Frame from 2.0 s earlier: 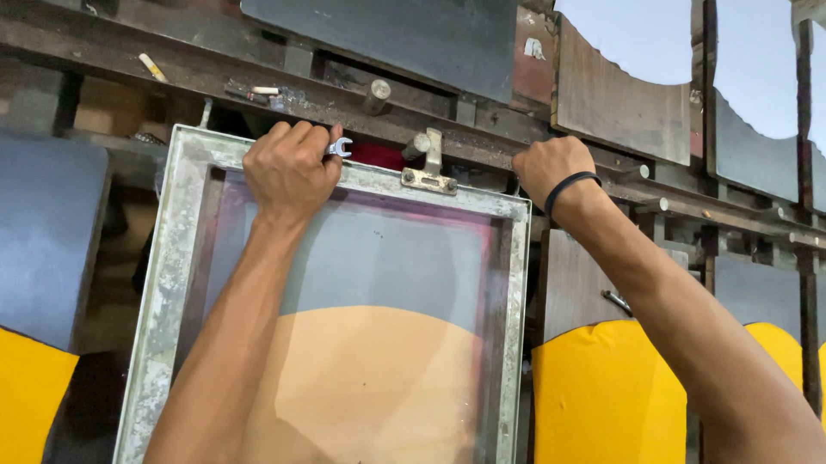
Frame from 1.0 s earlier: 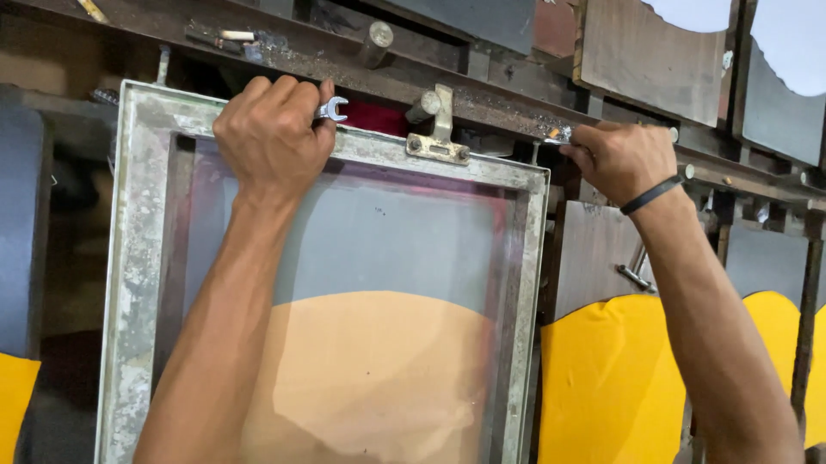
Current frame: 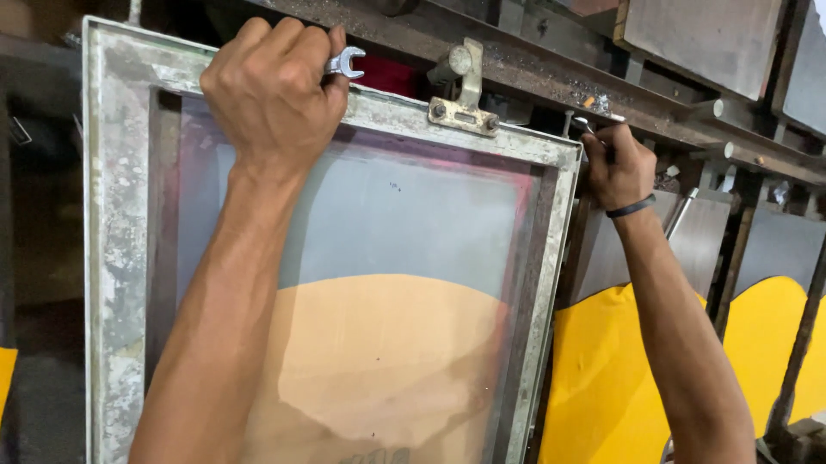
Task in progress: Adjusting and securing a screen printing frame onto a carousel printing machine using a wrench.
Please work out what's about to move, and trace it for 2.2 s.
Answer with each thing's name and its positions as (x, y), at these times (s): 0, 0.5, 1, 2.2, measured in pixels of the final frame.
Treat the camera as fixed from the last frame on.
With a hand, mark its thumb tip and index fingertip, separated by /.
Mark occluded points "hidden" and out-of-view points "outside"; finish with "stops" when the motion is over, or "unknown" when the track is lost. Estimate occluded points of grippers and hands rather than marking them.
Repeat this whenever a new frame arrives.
metal screen printing frame: (329, 290) (323, 292) (322, 286) (370, 414)
small silver open-end wrench: (341, 63) (336, 65) (332, 62) (294, 107)
small silver open-end wrench: (586, 126) (580, 113) (574, 112) (648, 328)
left hand: (325, 20)/(309, 84) (320, 19)/(304, 86) (292, 49)/(314, 69) (328, 98)/(287, 110)
right hand: (587, 136)/(601, 145) (590, 109)/(615, 124) (578, 115)/(608, 105) (623, 331)/(615, 333)

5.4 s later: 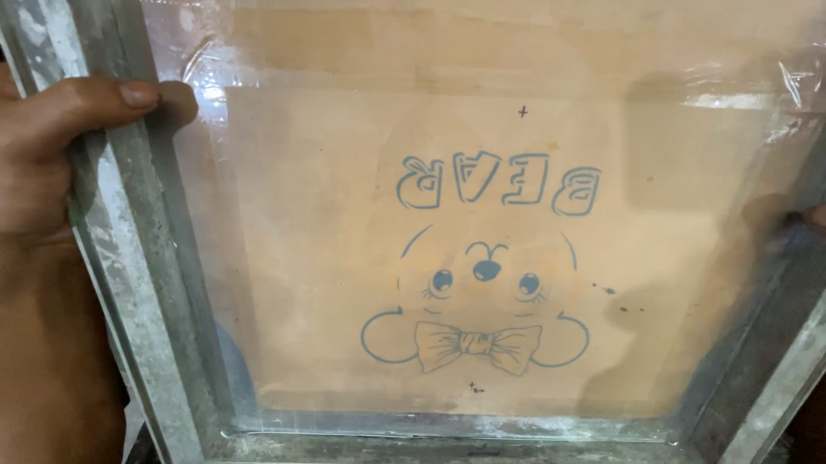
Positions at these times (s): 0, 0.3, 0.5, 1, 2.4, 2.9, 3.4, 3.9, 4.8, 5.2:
metal screen printing frame: (452, 168) (453, 156) (497, 38) (492, 54) outside stops
left hand: (145, 87)/(149, 73) (156, 97)/(155, 86) (172, 93)/(182, 70) (119, 64)/(132, 46) unknown

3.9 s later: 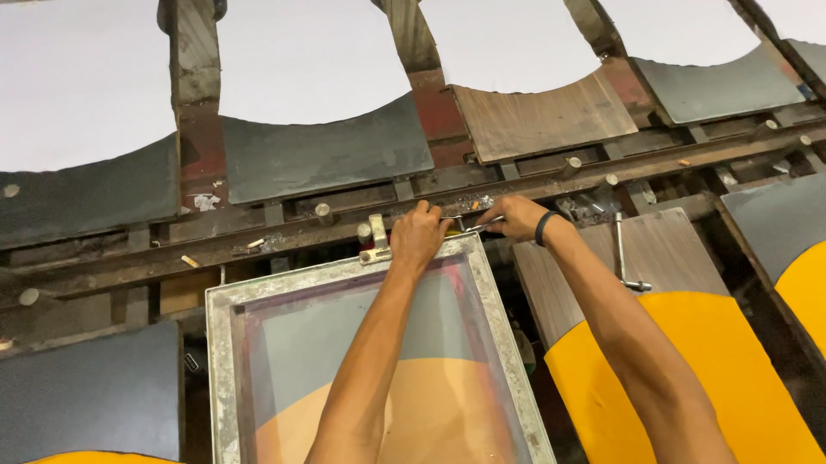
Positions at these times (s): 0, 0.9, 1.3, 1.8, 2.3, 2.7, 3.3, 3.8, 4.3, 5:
small silver open-end wrench: (485, 224) (467, 231) (468, 232) (459, 235) (482, 213) (481, 226) (482, 225) (476, 227) (470, 229) (471, 231)
right hand: (483, 227)/(476, 224) (472, 228)/(485, 228) (474, 228)/(486, 229) (474, 228)/(481, 234) (484, 214)/(499, 213) (474, 228)/(481, 227) (471, 226)/(485, 227) (463, 231)/(468, 238) (470, 227)/(480, 229) (476, 228)/(485, 228)

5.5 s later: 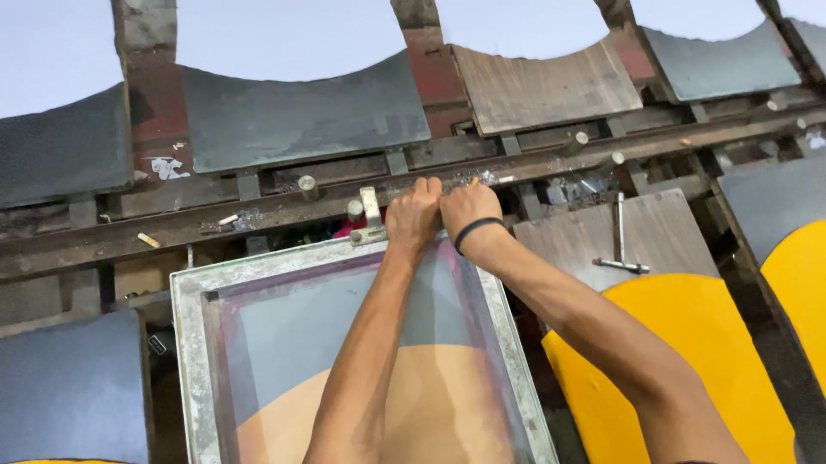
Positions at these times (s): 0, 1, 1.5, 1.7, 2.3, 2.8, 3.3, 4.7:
right hand: (460, 202)/(466, 208) (453, 207)/(460, 210) (480, 206)/(482, 208) (482, 204)/(486, 208) (475, 202)/(487, 206) (450, 210)/(456, 216) (475, 205)/(481, 210) (483, 206)/(487, 207)

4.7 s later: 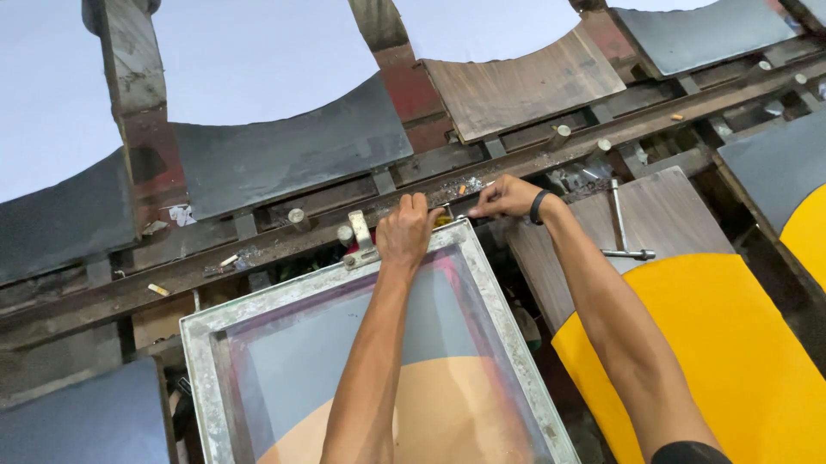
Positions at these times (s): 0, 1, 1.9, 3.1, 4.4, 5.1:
small silver open-end wrench: (467, 215) (464, 216) hidden hidden (454, 217) (489, 218)
right hand: (474, 215)/(478, 216) (469, 216)/(472, 216) (457, 215)/(463, 220) (466, 204)/(471, 208) (455, 208)/(466, 206) (485, 217)/(486, 214)

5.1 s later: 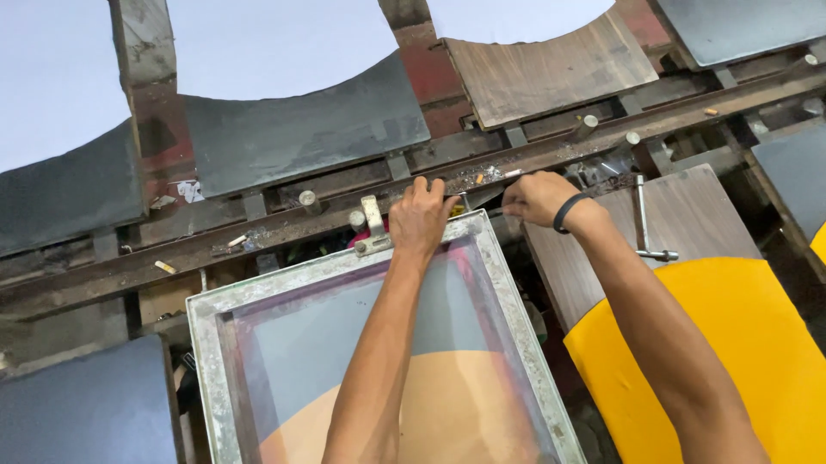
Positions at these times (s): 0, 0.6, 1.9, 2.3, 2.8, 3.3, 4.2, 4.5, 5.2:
small silver open-end wrench: (508, 209) (489, 200) hidden hidden (492, 201) (482, 206) (485, 189) (494, 202) (477, 209)
right hand: (505, 207)/(506, 204) (486, 197)/(499, 197) (472, 207)/(474, 213) (492, 173)/(508, 176) (491, 195)/(514, 197) (491, 192)/(506, 200) (498, 180)/(515, 182) (493, 197)/(511, 196) (488, 195)/(505, 202)

